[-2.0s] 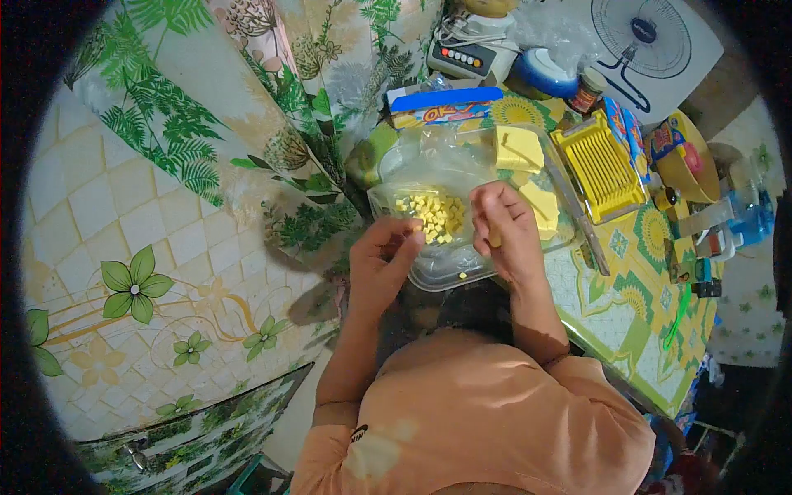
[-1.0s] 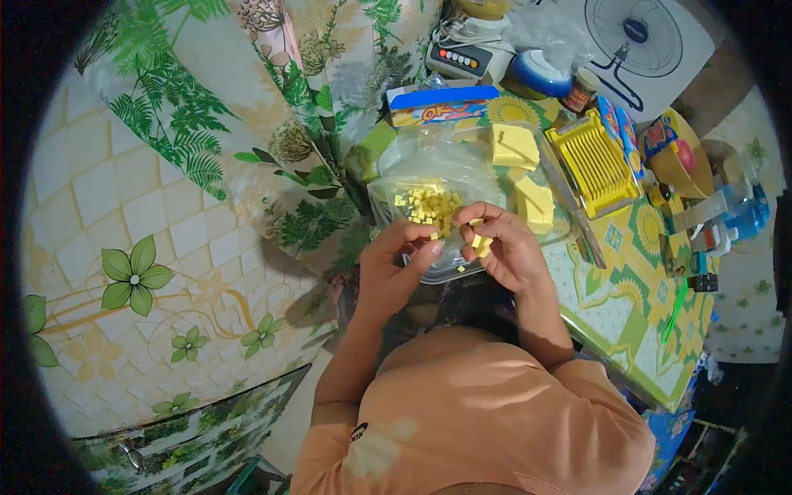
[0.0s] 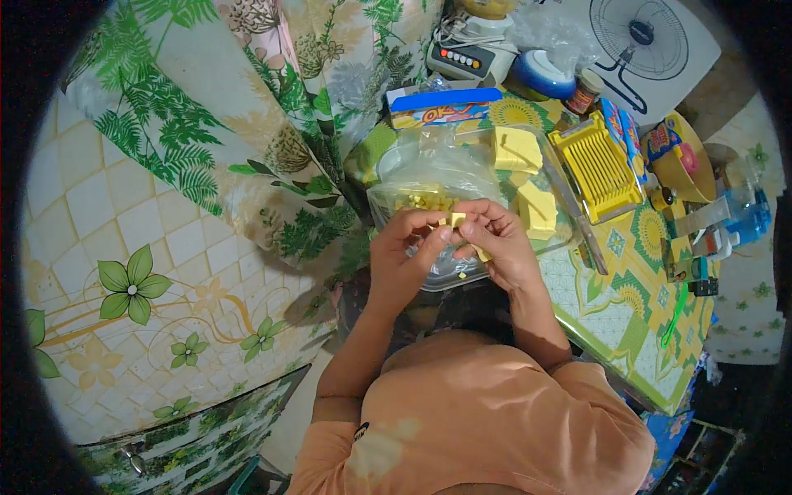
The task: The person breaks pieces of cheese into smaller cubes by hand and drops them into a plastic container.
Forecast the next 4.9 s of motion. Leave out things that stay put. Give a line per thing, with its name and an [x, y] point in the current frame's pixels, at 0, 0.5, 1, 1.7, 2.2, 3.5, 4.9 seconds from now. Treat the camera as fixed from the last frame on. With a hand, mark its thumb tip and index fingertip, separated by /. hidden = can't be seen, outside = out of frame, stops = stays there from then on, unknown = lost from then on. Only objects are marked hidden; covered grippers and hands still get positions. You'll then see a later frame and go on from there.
left hand: [445, 233]/[441, 218] [445, 231]/[442, 216] [442, 229]/[444, 219] [445, 216]/[445, 211] [433, 208]/[437, 207] [429, 224]/[424, 210] [437, 224]/[434, 210]
right hand: [465, 225]/[456, 210] [459, 234]/[453, 211] [467, 228]/[455, 209] [458, 225]/[451, 208] [470, 218]/[460, 207] [461, 205]/[433, 182] [448, 206]/[438, 193]

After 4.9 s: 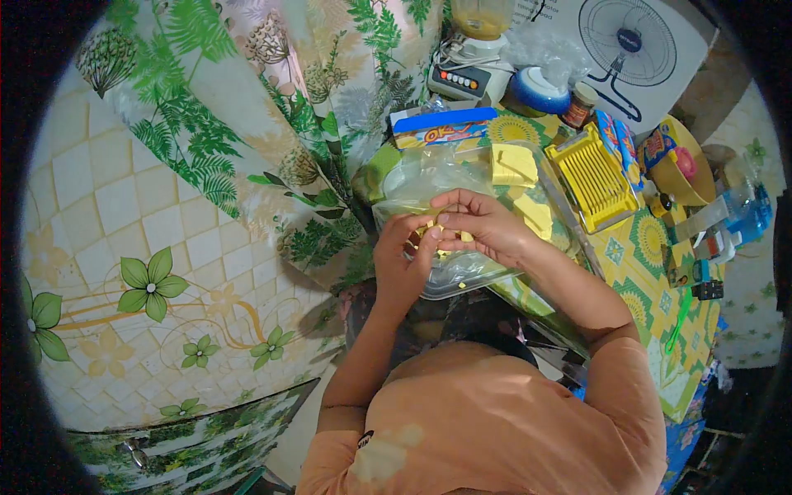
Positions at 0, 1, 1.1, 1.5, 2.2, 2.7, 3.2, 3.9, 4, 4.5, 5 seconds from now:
handful of yellow cheese pieces: [450, 231] [453, 229] [453, 228] [470, 208] [470, 209] [464, 221] [462, 220] [439, 216] [438, 217] [439, 224] [455, 222]
right hand: [445, 218]/[435, 206] [447, 213]/[437, 200] [447, 214]/[438, 201] [451, 212]/[442, 196] [451, 214]/[443, 201] [461, 210]/[443, 194] [457, 195]/[440, 192] [442, 226]/[432, 206] [441, 229]/[431, 209] [447, 224]/[432, 212] [446, 213]/[441, 209]

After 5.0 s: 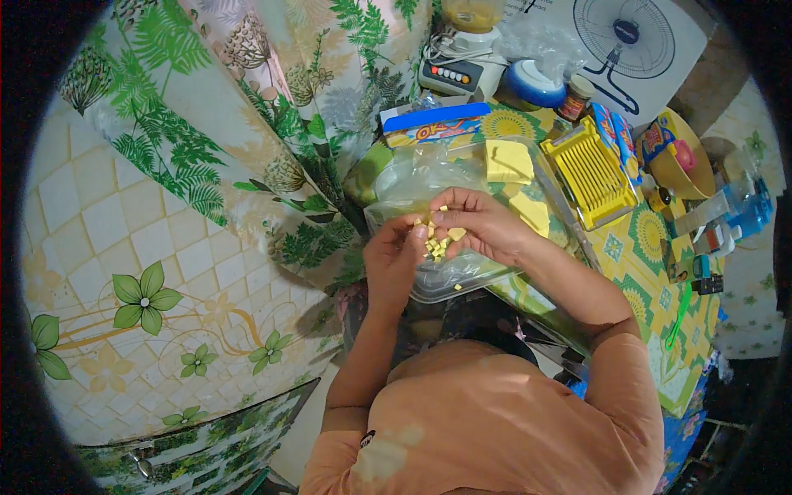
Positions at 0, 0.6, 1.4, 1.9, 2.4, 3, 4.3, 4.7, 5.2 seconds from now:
handful of yellow cheese pieces: [448, 225] [443, 218] [436, 215] [442, 210] [435, 219] [440, 220] [428, 226] [454, 207] [437, 215]
right hand: [438, 216]/[433, 212] [439, 215]/[428, 205] [436, 217]/[426, 212] [439, 211]/[427, 209] [435, 227]/[427, 210] [435, 235]/[426, 219] [437, 233]/[439, 225] [447, 223]/[434, 204] [443, 205]/[429, 204]

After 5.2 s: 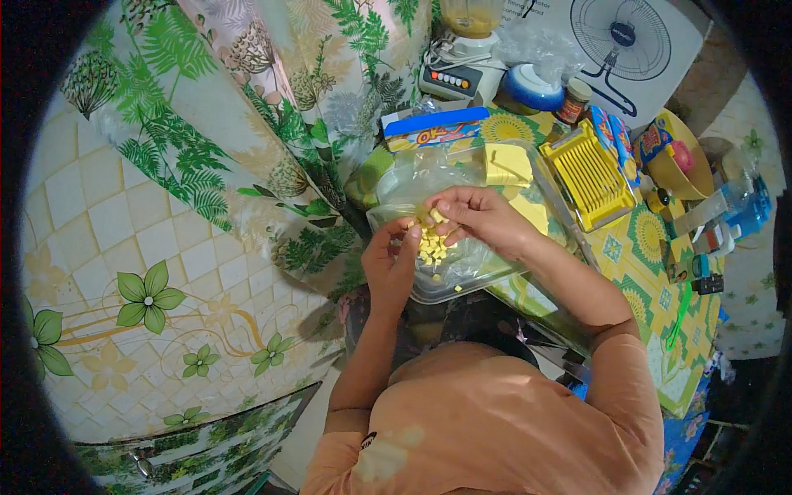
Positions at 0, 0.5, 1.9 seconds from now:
right hand: [443, 207]/[429, 207] [438, 222]/[426, 213] [433, 239]/[430, 227]

